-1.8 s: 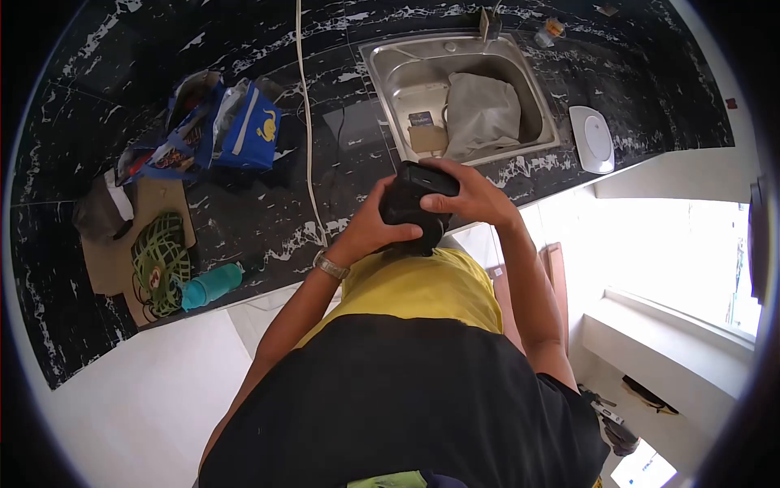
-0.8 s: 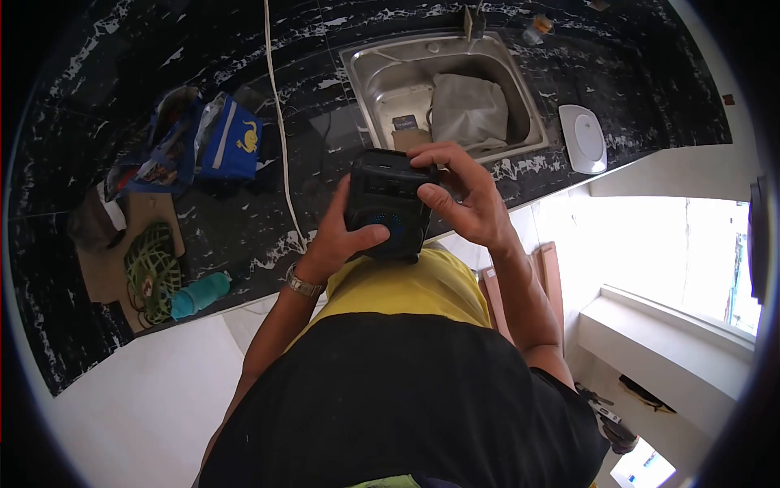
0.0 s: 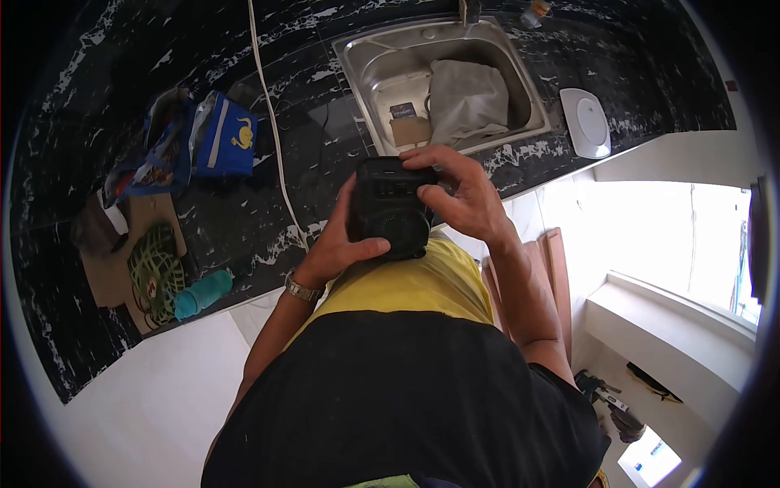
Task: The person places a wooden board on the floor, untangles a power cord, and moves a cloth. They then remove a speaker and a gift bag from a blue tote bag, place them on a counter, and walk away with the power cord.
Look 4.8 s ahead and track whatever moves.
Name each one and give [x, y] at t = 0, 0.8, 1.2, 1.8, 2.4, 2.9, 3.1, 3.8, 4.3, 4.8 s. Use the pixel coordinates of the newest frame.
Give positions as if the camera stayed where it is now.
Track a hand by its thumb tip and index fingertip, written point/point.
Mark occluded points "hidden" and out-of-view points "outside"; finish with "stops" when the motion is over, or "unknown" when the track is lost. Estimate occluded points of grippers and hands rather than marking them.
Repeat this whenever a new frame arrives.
black portable speaker: [391, 207] [414, 212] [454, 230] [439, 218] [411, 214] [421, 217] [419, 218] [410, 215] [406, 217] [404, 219]
left hand: [388, 245]/[368, 174] [405, 245]/[388, 179] [433, 248]/[437, 199] [436, 220]/[426, 167] [408, 213]/[393, 169] [422, 213]/[409, 170] [418, 212]/[408, 171] [406, 220]/[388, 164] [408, 237]/[378, 168] [406, 237]/[378, 166]
right hand: [430, 190]/[412, 165] [446, 192]/[426, 166] [484, 219]/[469, 193] [468, 201]/[448, 178] [444, 191]/[419, 172] [453, 194]/[431, 174] [452, 195]/[430, 177] [441, 188]/[417, 170] [419, 203]/[403, 176] [420, 195]/[404, 175]

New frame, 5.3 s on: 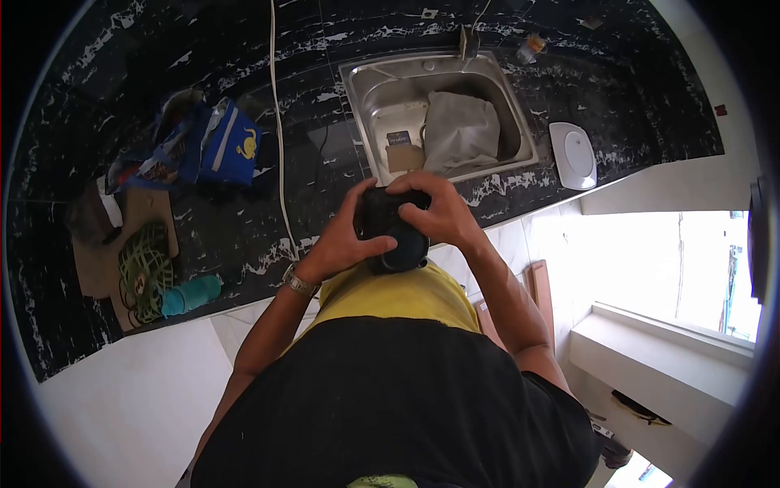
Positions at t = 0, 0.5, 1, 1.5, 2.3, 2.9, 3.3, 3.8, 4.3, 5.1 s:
black portable speaker: [394, 229] [395, 218] [399, 216] [396, 225] [356, 246] [359, 226] [411, 186] [310, 52] [300, 51] [296, 65]
left hand: [395, 246]/[374, 181] [394, 243]/[372, 181] [393, 243]/[372, 182] [391, 246]/[372, 185] [379, 252]/[359, 186] [381, 241]/[347, 182] [396, 220]/[344, 175] [372, 340]/[352, 342] [423, 359]/[415, 363] [388, 347]/[378, 348]
right hand: [408, 208]/[396, 189] [404, 205]/[393, 189] [404, 206]/[392, 189] [405, 209]/[391, 192] [393, 213]/[381, 195] [387, 201]/[371, 186] [403, 184]/[371, 167] [313, 71]/[297, 51] [303, 67]/[293, 41] [300, 84]/[317, 64]

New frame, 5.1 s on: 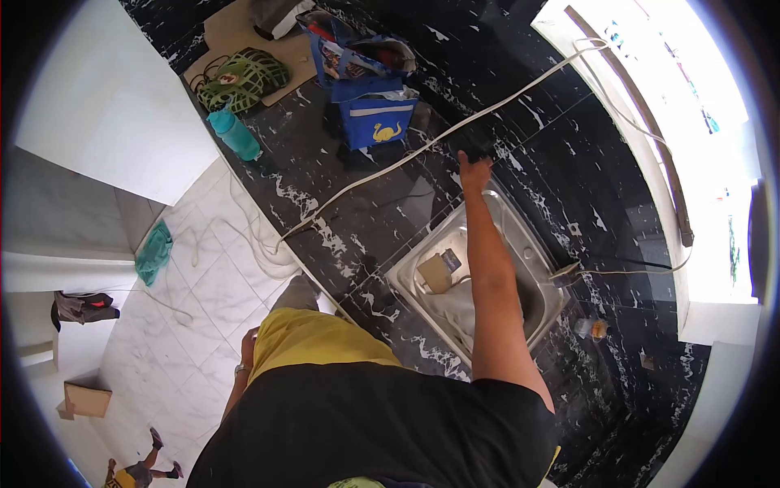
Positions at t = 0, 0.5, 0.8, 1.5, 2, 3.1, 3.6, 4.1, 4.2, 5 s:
black portable speaker: [473, 144] [445, 125] [445, 125] [445, 125] [445, 125] [445, 125] [445, 125] [445, 125] [445, 125] hidden
blue Christmas-print tote bag: [357, 59] [357, 59] [357, 59] [357, 59] [333, 42] [360, 105] [464, 395] [313, 435] [303, 436] [303, 355]
small blue dinosaur bag: [377, 121] [377, 121] [376, 111] [361, 99] [361, 99] [385, 75] [394, 66] [385, 71] stops
teal water bottle: [234, 134] [234, 134] [234, 134] [234, 134] [234, 134] [234, 134] [234, 134] [234, 134] [236, 133] [266, 99]
left hand: [263, 335]/[258, 327] [272, 184]/[278, 179] [336, 126]/[321, 108] [321, 80]/[312, 67] outside unknown
right hand: [460, 153]/[484, 159] [421, 161]/[431, 157] [414, 187]/[415, 192] [341, 49]/[360, 26] [298, 14]/[301, 20] unknown

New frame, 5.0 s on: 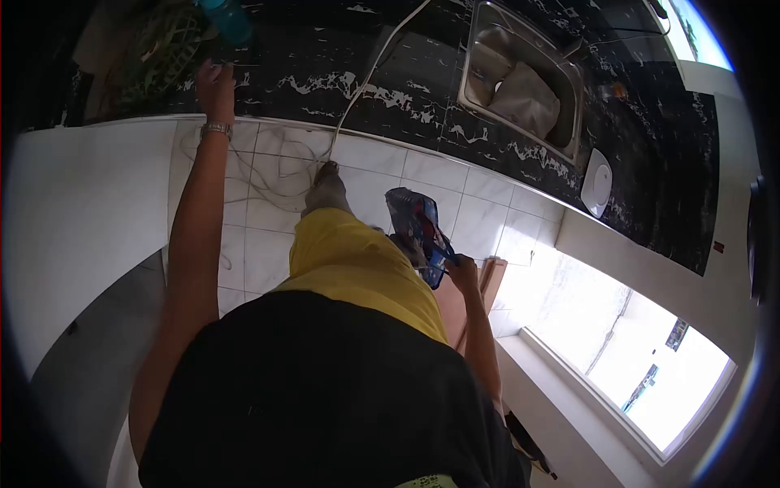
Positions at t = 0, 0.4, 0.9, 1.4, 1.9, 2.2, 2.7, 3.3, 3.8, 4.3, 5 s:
blue Christmas-print tote bag: [417, 234] [386, 247] [335, 269] [220, 254] [145, 179] [128, 159] [162, 126] [190, 86] [188, 87] [194, 91] [198, 86]
left hand: [233, 65]/[217, 65] [287, 332]/[283, 327] [309, 353]/[309, 348] [177, 351]/[178, 346] [161, 305]/[162, 302] [143, 173]/[158, 170] [175, 121]/[190, 108] [183, 90]/[198, 91] [195, 85]/[197, 91] [180, 94]/[175, 90] [198, 95]/[189, 103]
right hand: [446, 259]/[451, 259] [404, 245]/[412, 243] [348, 261]/[358, 254] [241, 226]/[250, 227] [154, 162]/[161, 157] [139, 146]/[143, 140] [146, 134]/[148, 132] [202, 57]/[204, 50] [204, 83]/[211, 73] [218, 96]/[221, 94] [216, 75]/[230, 64]

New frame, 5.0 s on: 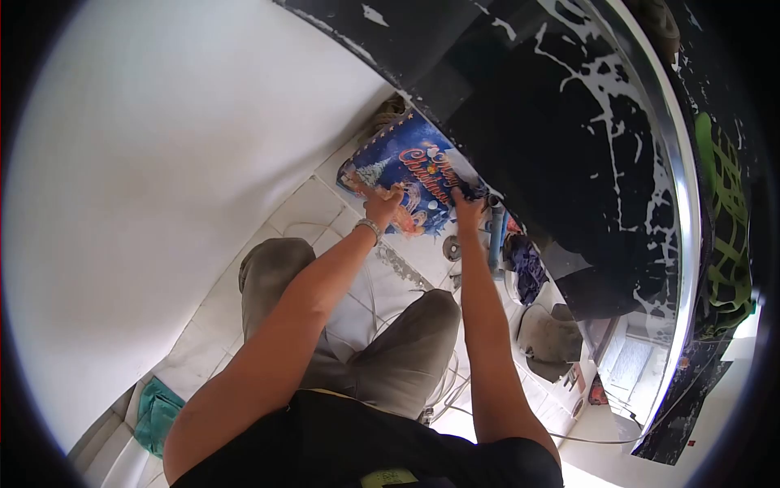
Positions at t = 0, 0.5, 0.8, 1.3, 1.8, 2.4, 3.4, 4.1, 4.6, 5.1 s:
black portable speaker: hidden hidden hidden [706, 295] [706, 295] [708, 301] hidden [358, 315] [336, 196] [336, 147]
blue Christmas-print tote bag: [408, 174] [400, 178] [395, 180] [388, 183] [422, 187] stops
left hand: [396, 189]/[359, 182] [409, 189]/[391, 181] [417, 187]/[407, 184] [433, 173]/[427, 177] [479, 398]/[498, 388] [668, 418]/[677, 415] outside [374, 357]/[348, 282] [345, 195]/[333, 157] [342, 165]/[333, 139]
right hand: [452, 191]/[472, 192] [405, 220]/[425, 206] [419, 255]/[424, 239] [482, 407]/[476, 398] [601, 450]/[596, 442] [711, 304]/[716, 308] unknown

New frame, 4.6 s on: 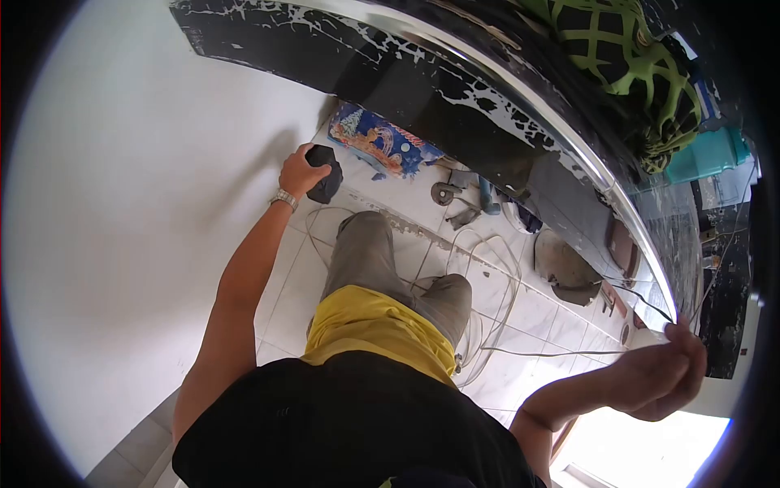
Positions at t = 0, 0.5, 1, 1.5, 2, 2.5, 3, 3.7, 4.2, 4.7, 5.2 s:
black portable speaker: [322, 173] [315, 138] [314, 144] [314, 143] hidden hidden hidden hidden hidden hidden hidden
white extension cord with socket box: [652, 174] [652, 174] [652, 174] [652, 174] [652, 174] [652, 174] [652, 174] [652, 174] [652, 174] [688, 186] [745, 190]
left hand: [326, 169]/[310, 144] [324, 150]/[311, 132] [306, 149]/[303, 159] [308, 154]/[313, 161] [405, 290]/[405, 266] [407, 454]/[403, 432] [661, 360]/[656, 358] [707, 225]/[696, 222] [700, 344]/[697, 344] [705, 355]/[699, 356] unknown
right hand: [682, 364]/[692, 333] [708, 289]/[710, 279] [706, 273]/[703, 270] [703, 267]/[698, 266] [691, 262]/[699, 261] [645, 441]/[643, 442] outside [658, 432]/[654, 434] [752, 258]/[749, 256] [754, 224]/[751, 222] unknown

